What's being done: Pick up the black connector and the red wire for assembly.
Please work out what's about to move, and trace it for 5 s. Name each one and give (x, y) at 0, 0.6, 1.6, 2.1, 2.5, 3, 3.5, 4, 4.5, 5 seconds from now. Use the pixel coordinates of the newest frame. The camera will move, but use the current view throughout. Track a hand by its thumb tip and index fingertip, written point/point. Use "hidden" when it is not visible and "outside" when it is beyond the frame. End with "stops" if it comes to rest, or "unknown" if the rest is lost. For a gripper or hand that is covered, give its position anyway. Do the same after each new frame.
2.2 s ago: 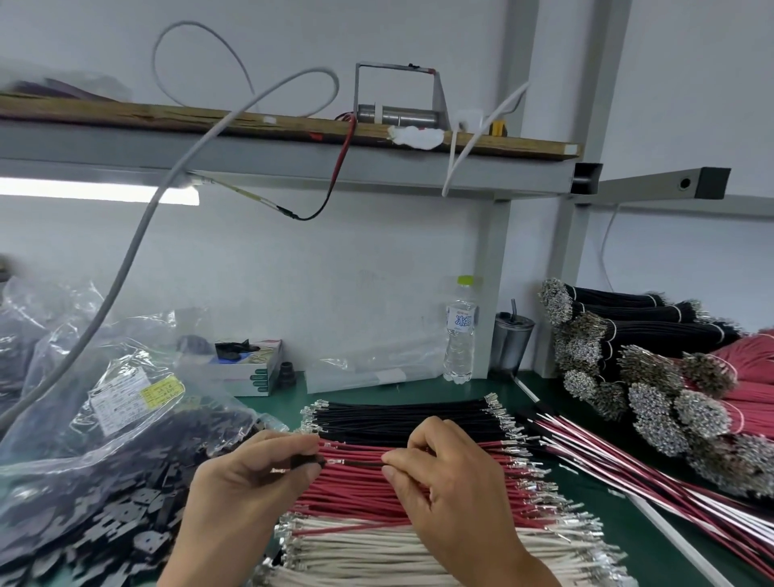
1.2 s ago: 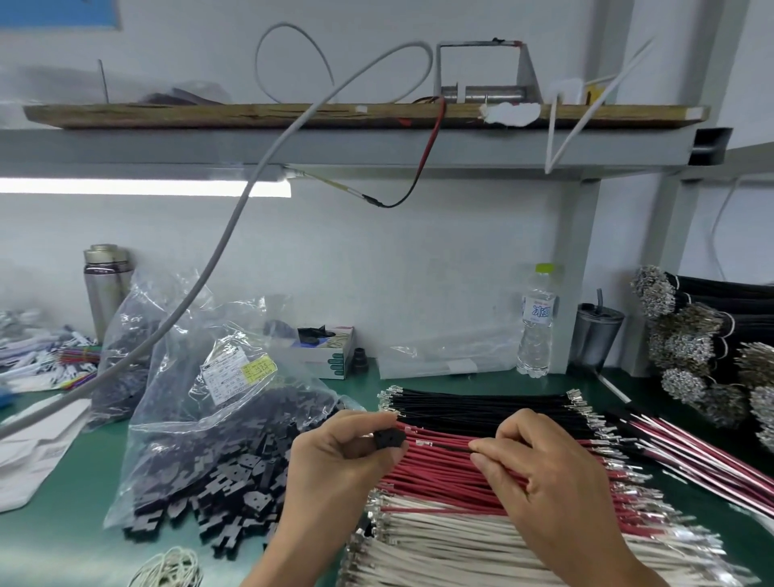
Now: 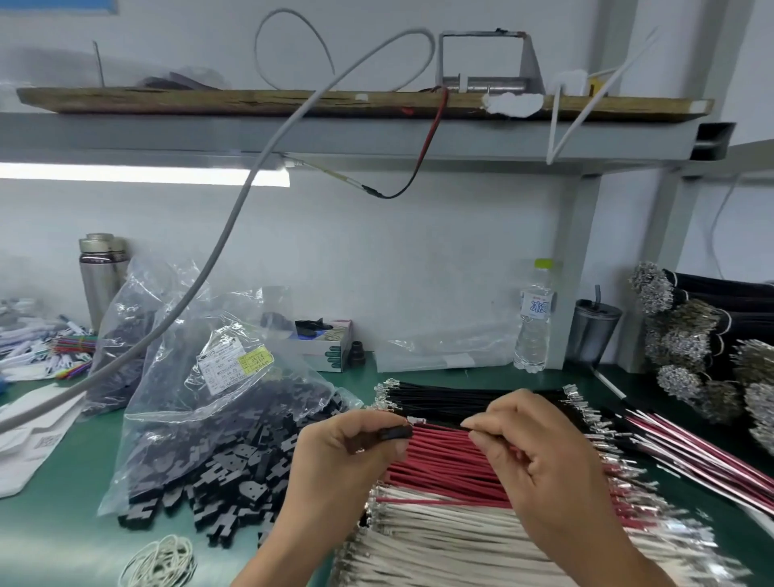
black plastic connector: (394, 432) (404, 445) (413, 452) (410, 452) (395, 421) (374, 417) (391, 423) (396, 436) (396, 450) (393, 451)
black wire: (455, 426) (451, 443) (451, 443) (433, 451) (434, 419) (519, 434) (540, 441) hidden hidden hidden
red wire: hidden hidden hidden hidden hidden (407, 426) (419, 440) (429, 437) (419, 452) (415, 458)
left hand: (406, 445)/(401, 419) (420, 463)/(419, 439) (416, 465)/(423, 445) (413, 465)/(423, 446) (402, 433)/(405, 418) (368, 418)/(371, 400) (384, 433)/(393, 420) (390, 436)/(400, 427) (392, 437)/(408, 442) (404, 464)/(405, 439)
right hand: (475, 433)/(464, 431) (464, 444)/(459, 440) (460, 445)/(452, 440) (435, 450)/(440, 456) (446, 418)/(447, 415) (413, 417)/(408, 418) (432, 444)/(420, 442) (439, 445)/(436, 440) (427, 447)/(427, 444) (418, 456)/(418, 457)

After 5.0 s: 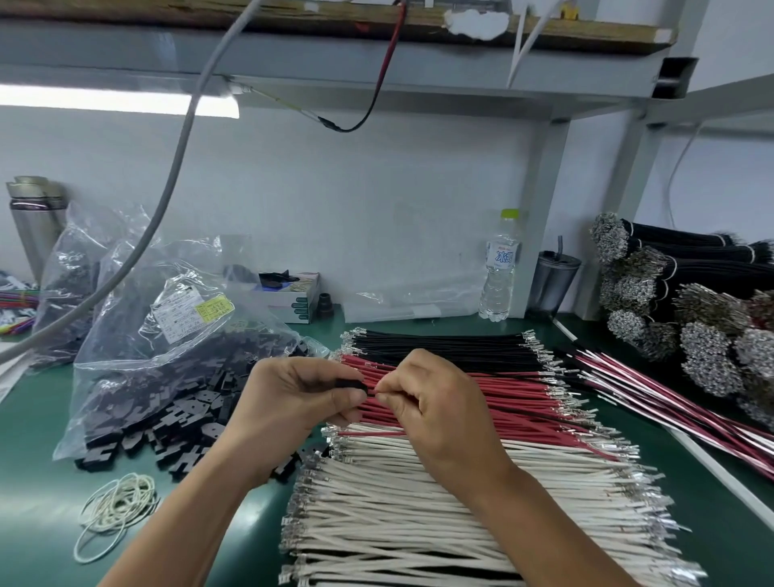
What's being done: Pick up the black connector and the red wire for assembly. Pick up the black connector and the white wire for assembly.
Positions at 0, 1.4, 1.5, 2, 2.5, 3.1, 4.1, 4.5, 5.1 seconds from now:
white wire: hidden (384, 388) (384, 391) (386, 395) (382, 404) (379, 396) (621, 371) hidden hidden
black plastic connector: hidden hidden hidden hidden hidden hidden hidden (273, 389) (291, 411)
black wire: hidden hidden hidden hidden hidden hidden hidden (429, 352) (410, 345)
left hand: (362, 397)/(363, 375) (358, 390)/(356, 367) (359, 394)/(358, 370) (367, 405)/(370, 382) (377, 416)/(376, 392) (372, 408)/(371, 385) (303, 393)/(307, 390) (291, 387)/(297, 376) (292, 403)/(297, 402)
right hand: (376, 390)/(376, 392) (398, 389)/(392, 392) (396, 388)/(393, 395) (402, 390)/(397, 397) (396, 399)/(388, 406) (386, 388)/(393, 398) (633, 383)/(626, 360) (397, 352)/(390, 339) (414, 346)/(415, 348)

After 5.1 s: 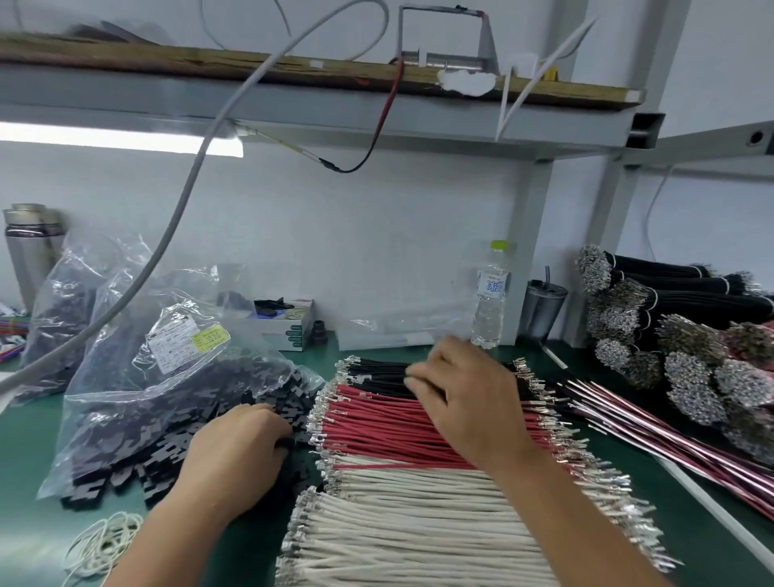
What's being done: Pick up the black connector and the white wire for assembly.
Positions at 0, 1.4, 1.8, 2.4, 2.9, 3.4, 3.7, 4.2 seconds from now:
black plastic connector: (285, 443) (348, 421) (355, 420) (357, 424) (330, 390) (341, 399) (347, 411) (336, 409)
black wire: (405, 376) (426, 422) (390, 419) (376, 423) (417, 356) hidden hidden hidden
red wire: hidden hidden hidden hidden (362, 421) (386, 405) (388, 407) (375, 411)
left hand: (286, 435)/(291, 433) (355, 430)/(371, 407) (359, 432)/(372, 417) (362, 432)/(375, 416) (329, 396)/(332, 384) (333, 402)/(343, 391) (339, 409)/(354, 403) (334, 397)/(355, 402)
right hand: (409, 378)/(411, 379) (394, 417)/(386, 414) (392, 413)/(387, 414) (376, 416)/(378, 421) (356, 413)/(357, 411) (393, 406)/(383, 400) (395, 406)/(387, 399) (387, 416)/(381, 406)

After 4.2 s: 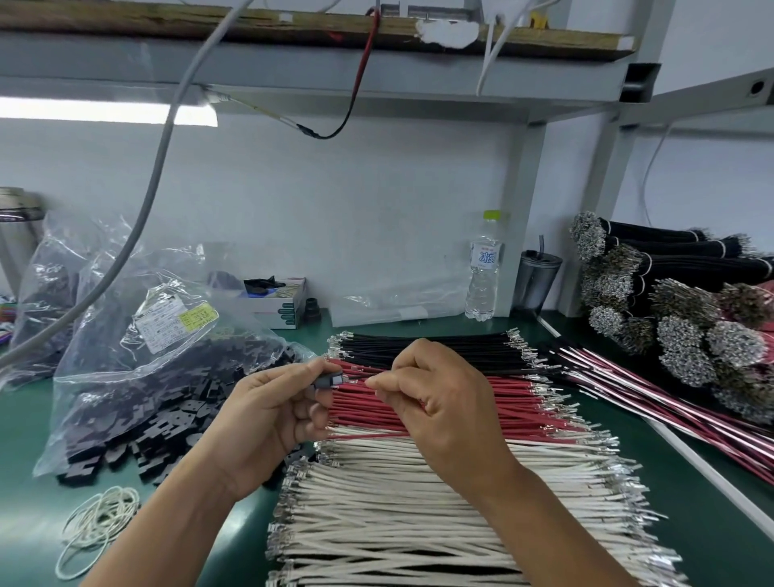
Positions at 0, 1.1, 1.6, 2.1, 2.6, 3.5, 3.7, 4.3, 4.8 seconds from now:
black plastic connector: (324, 381) (345, 389) (336, 390) (337, 386) (339, 383) (345, 399) (347, 396) (704, 115) hidden
red wire: (362, 381) (378, 390) (452, 404) (479, 407) hidden hidden hidden (597, 294) hidden
white wire: hidden hidden (358, 450) (377, 394) (368, 391) (365, 404) (364, 402) (590, 310) (626, 353)
left hand: (321, 369)/(343, 374) (345, 403)/(345, 386) (339, 400)/(337, 388) (338, 396)/(338, 382) (340, 393)/(339, 378) (352, 413)/(352, 396) (351, 410)/(353, 392) (304, 391)/(308, 370) (301, 431)/(297, 428)
right hand: (374, 386)/(368, 377) (382, 390)/(378, 384) (350, 448)/(357, 439) (385, 395)/(378, 394) (380, 389)/(372, 387) (368, 399)/(376, 407) (369, 392)/(379, 403) (634, 204)/(617, 198) (647, 358)/(627, 353)

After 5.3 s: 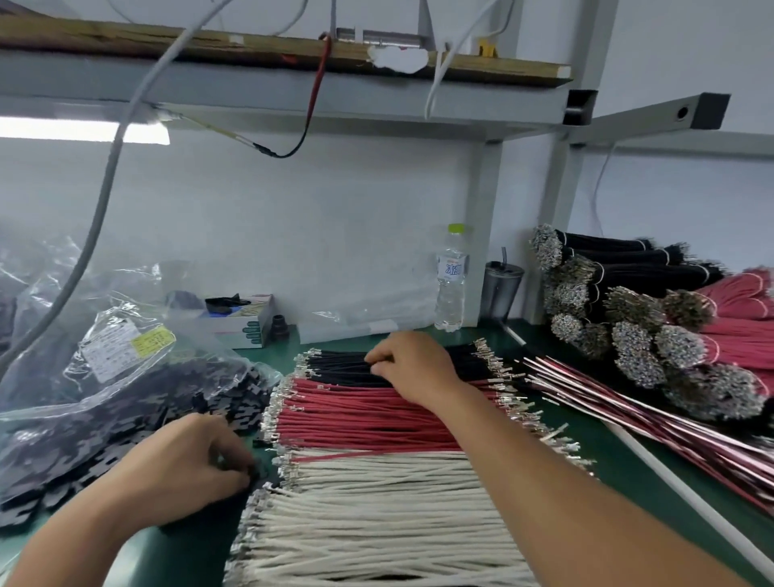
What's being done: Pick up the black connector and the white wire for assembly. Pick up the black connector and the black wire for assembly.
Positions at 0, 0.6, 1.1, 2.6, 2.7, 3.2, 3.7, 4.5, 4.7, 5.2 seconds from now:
black plastic connector: (230, 464) (211, 458) (225, 458) (311, 423) (308, 419) (312, 418) (285, 395) (284, 398) (282, 396) (301, 407)
black wire: (405, 367) (355, 339) (363, 390) (380, 422) (377, 422) (372, 415) (421, 408) hidden hidden hidden
red wire: hidden hidden hidden hidden hidden hidden (315, 449) (367, 397) (366, 401) (328, 406)
left hand: (248, 483)/(265, 467) (228, 474)/(245, 460) (252, 477)/(256, 471) (320, 438)/(321, 411) (318, 436)/(315, 407) (318, 428)/(317, 404) (293, 403)/(290, 385) (274, 393)/(295, 389) (273, 391)/(294, 388) (298, 404)/(309, 392)
right hand: (371, 363)/(365, 355) (374, 338)/(359, 336) (368, 387)/(360, 390) (347, 417)/(336, 411) (343, 421)/(333, 413) (337, 410)/(338, 407) (312, 441)/(315, 447) (346, 390)/(333, 393) (342, 397)/(331, 401) (337, 400)/(333, 404)

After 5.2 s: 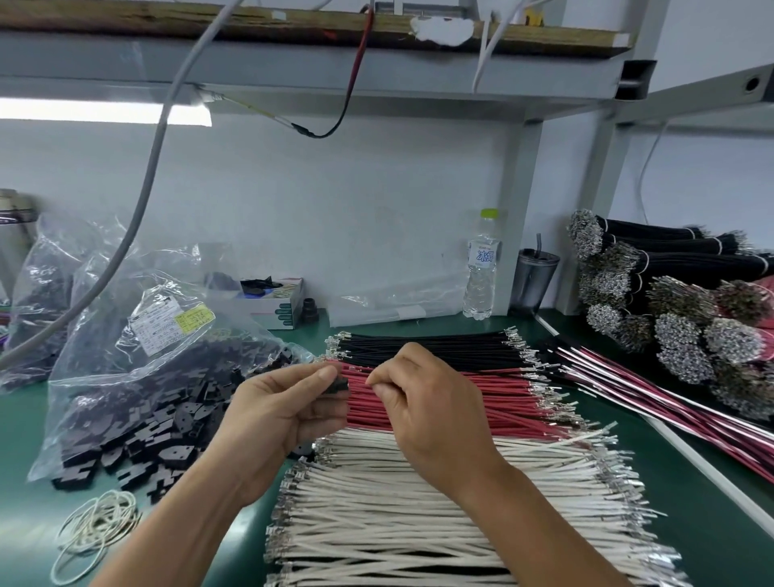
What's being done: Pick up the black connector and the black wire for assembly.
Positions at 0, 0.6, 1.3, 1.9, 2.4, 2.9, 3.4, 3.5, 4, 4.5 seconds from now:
black plastic connector: (336, 385) (341, 391) (325, 386) (325, 382) (323, 387) (322, 392) (325, 397) (329, 402) (323, 395) (328, 403)
red wire: (363, 385) (368, 397) (442, 391) hidden hidden hidden hidden hidden hidden hidden
white wire: hidden hidden (356, 423) (412, 400) (408, 408) (366, 394) (368, 401) (371, 401) (363, 399) (355, 407)
left hand: (334, 382)/(343, 372) (349, 395)/(347, 386) (329, 398)/(328, 380) (330, 398)/(331, 380) (332, 405)/(333, 381) (333, 409)/(332, 387) (340, 413)/(336, 386) (345, 413)/(340, 391) (341, 413)/(338, 389) (344, 419)/(339, 396)
right hand: (372, 380)/(367, 384) (374, 392)/(382, 396) (362, 419)/(365, 430) (380, 390)/(386, 401) (372, 395)/(381, 408) (371, 386)/(382, 398) (378, 398)/(386, 412) (378, 396)/(386, 410) (366, 399)/(375, 407) (360, 404)/(368, 412)

